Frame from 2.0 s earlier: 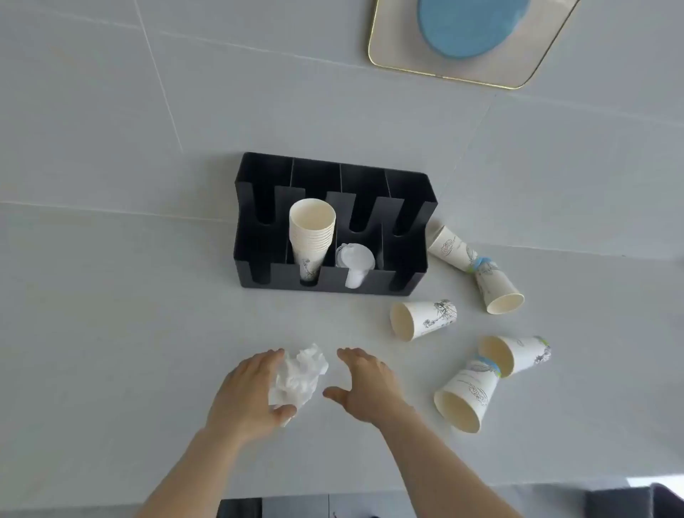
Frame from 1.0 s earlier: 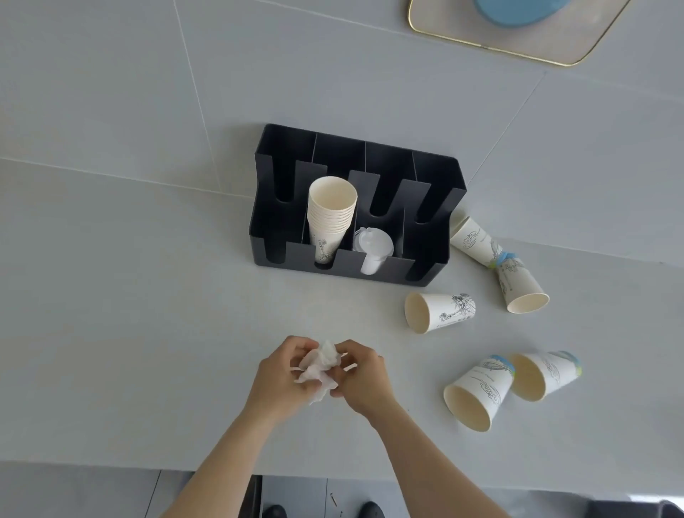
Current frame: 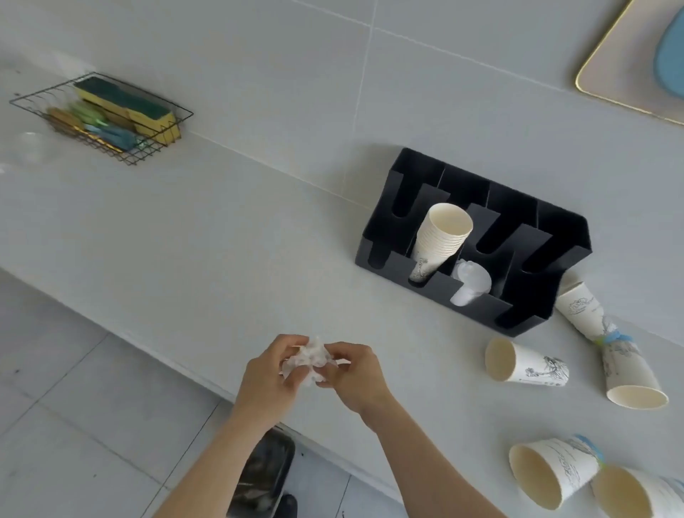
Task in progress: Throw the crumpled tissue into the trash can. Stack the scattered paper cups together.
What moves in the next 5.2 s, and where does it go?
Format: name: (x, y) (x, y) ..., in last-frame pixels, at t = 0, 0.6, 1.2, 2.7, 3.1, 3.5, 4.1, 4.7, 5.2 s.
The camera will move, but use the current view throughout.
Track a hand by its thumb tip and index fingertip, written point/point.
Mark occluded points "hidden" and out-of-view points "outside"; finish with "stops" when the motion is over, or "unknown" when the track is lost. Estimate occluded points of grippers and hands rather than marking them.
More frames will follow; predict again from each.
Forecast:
crumpled white tissue: (310, 359) (202, 460) (238, 472) hidden hidden hidden hidden hidden hidden
white paper cup with blue-green base: (554, 470) (554, 470) (554, 470) (554, 470) (554, 470) (554, 470) (544, 463) (563, 420) (552, 438)
white paper cup with blue-green base: (639, 496) (639, 496) (639, 496) (639, 496) (639, 496) (639, 496) (639, 496) (652, 484) outside
left hand: (307, 366)/(307, 344) (202, 476)/(198, 458) (230, 485)/(233, 469) (167, 434)/(146, 402) (276, 334)/(261, 294) (476, 367)/(465, 319) outside/(563, 436) (622, 459)/(617, 395) (618, 489)/(596, 397)
right hand: (317, 361)/(310, 358) (209, 456)/(206, 448) (250, 470)/(244, 462) (182, 447)/(197, 410) (311, 354)/(329, 316) (519, 401)/(538, 372) outside/(646, 449) outside/(630, 447) outside

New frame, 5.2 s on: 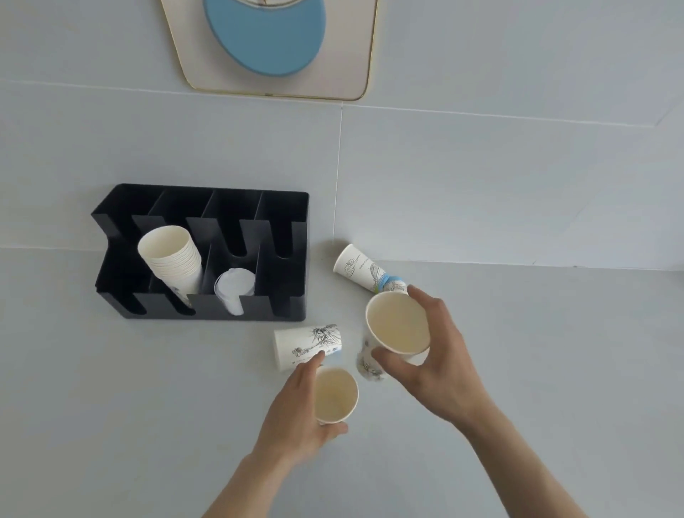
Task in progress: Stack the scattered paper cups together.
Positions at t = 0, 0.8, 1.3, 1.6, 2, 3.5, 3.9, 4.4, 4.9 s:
white paper cup with blue-green base: (335, 396) (317, 412) (274, 396) (259, 397) (265, 395) (293, 375) (293, 374) (294, 376) (289, 382)
white paper cup with blue-green base: (391, 333) (332, 389) (274, 377) (258, 379) (265, 379) hidden hidden hidden hidden
white paper cup with black drawing: (308, 345) (308, 345) (308, 345) (306, 337) (303, 326) (293, 360) (294, 360) (296, 367) hidden
white paper cup with blue-green base: (394, 285) (394, 285) (394, 285) (394, 285) (394, 285) (398, 302) (395, 314) (323, 309) (296, 356)
left hand: (350, 425)/(323, 348) (335, 422)/(318, 355) (286, 407)/(255, 350) (268, 405)/(235, 351) (272, 407)/(242, 351) (309, 390)/(279, 330) (311, 390)/(282, 329) (311, 387)/(286, 330) (314, 387)/(280, 322)
right hand: (374, 355)/(406, 289) (317, 419)/(336, 353) (289, 338)/(296, 310) (293, 370)/(279, 323) (290, 353)/(301, 304) (411, 335)/(404, 309) (417, 319)/(405, 306) (352, 281)/(342, 264) (292, 370)/(297, 319)

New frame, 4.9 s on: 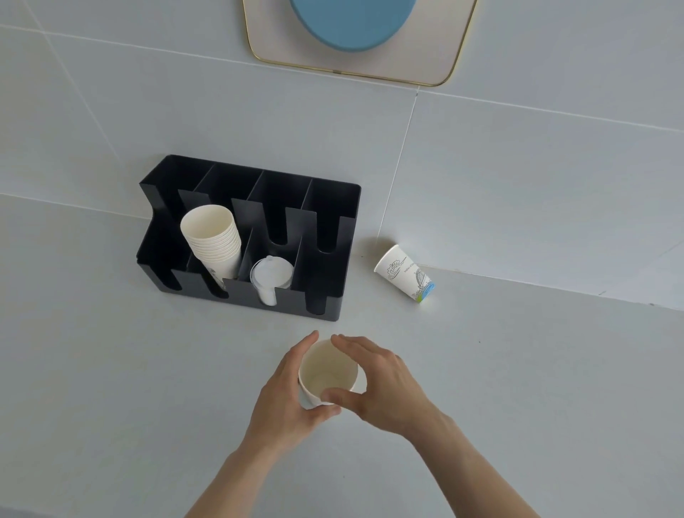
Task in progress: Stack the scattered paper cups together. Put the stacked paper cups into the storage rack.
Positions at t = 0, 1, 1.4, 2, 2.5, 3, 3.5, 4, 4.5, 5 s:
white paper cup with blue-green base: (316, 397) (327, 384) (328, 384) (321, 397) (333, 399) (336, 397) (319, 343) (206, 205) (163, 193) (187, 225)
white paper cup with blue-green base: (404, 273) (398, 270) (387, 285) (334, 348) (330, 369) (335, 366) (320, 301) (217, 144) (176, 141) (196, 200)
left hand: (344, 411)/(315, 333) (343, 405)/(316, 337) (345, 407)/(317, 337) (347, 407)/(322, 345) (300, 370)/(292, 362) (306, 360)/(313, 368) (297, 289)/(302, 301) (192, 121)/(196, 144) (153, 120)/(160, 141) (177, 187)/(179, 196)
right hand: (323, 390)/(333, 332) (400, 291)/(420, 275) (384, 300)/(397, 292) (336, 388)/(348, 334) (364, 359)/(370, 344) (366, 368)/(371, 384) (354, 297)/(346, 308) (247, 133)/(248, 154) (203, 135)/(205, 150) (221, 203)/(218, 209)

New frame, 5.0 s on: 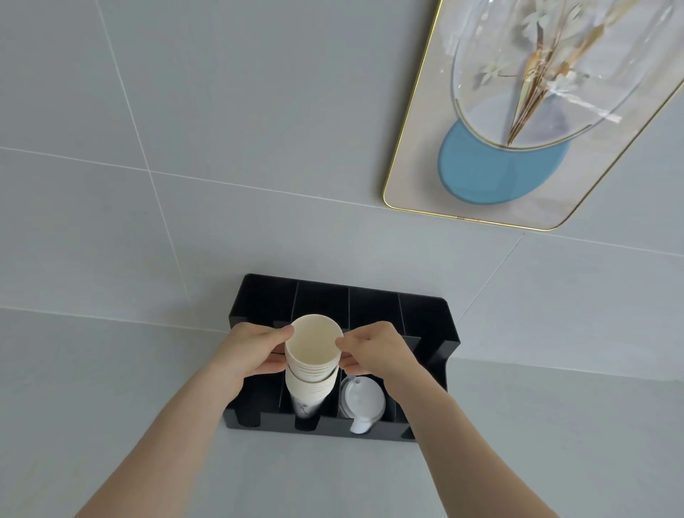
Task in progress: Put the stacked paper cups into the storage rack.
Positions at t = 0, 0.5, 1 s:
right hand: (341, 344)/(337, 350) (342, 351)/(337, 357) (345, 344)/(362, 369)

